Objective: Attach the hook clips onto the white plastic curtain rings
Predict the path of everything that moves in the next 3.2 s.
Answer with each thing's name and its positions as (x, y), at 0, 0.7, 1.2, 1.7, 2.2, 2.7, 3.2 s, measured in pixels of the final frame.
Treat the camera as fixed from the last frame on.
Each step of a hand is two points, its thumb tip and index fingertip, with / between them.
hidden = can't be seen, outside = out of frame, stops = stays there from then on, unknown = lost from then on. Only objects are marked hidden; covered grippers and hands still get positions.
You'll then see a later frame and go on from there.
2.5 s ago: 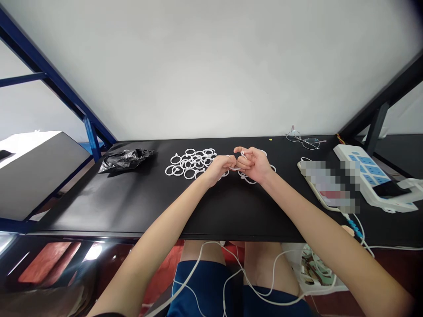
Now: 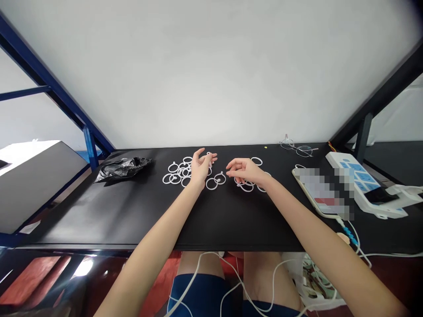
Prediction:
white plastic curtain ring: (210, 159) (218, 162) (226, 167) (228, 167) (226, 167) (223, 165) (222, 167)
left hand: (212, 152)/(207, 150) (221, 155)/(220, 154) (228, 160)/(228, 160) (229, 162)/(232, 160) (229, 161)/(231, 163) (234, 167)/(232, 162) (232, 164)/(228, 172)
right hand: (226, 174)/(228, 170) (227, 166)/(228, 165) (227, 166)/(228, 161) (228, 164)/(229, 162) stops

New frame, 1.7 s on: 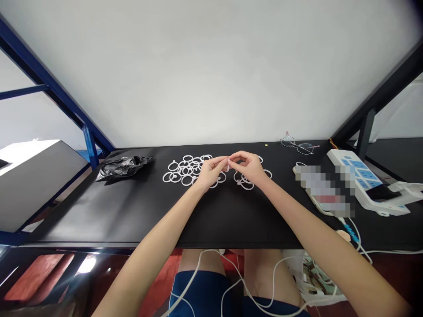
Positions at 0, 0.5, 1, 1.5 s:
left hand: (229, 160)/(232, 158) (229, 159)/(231, 162) (234, 165)/(233, 160) (232, 162)/(228, 170)

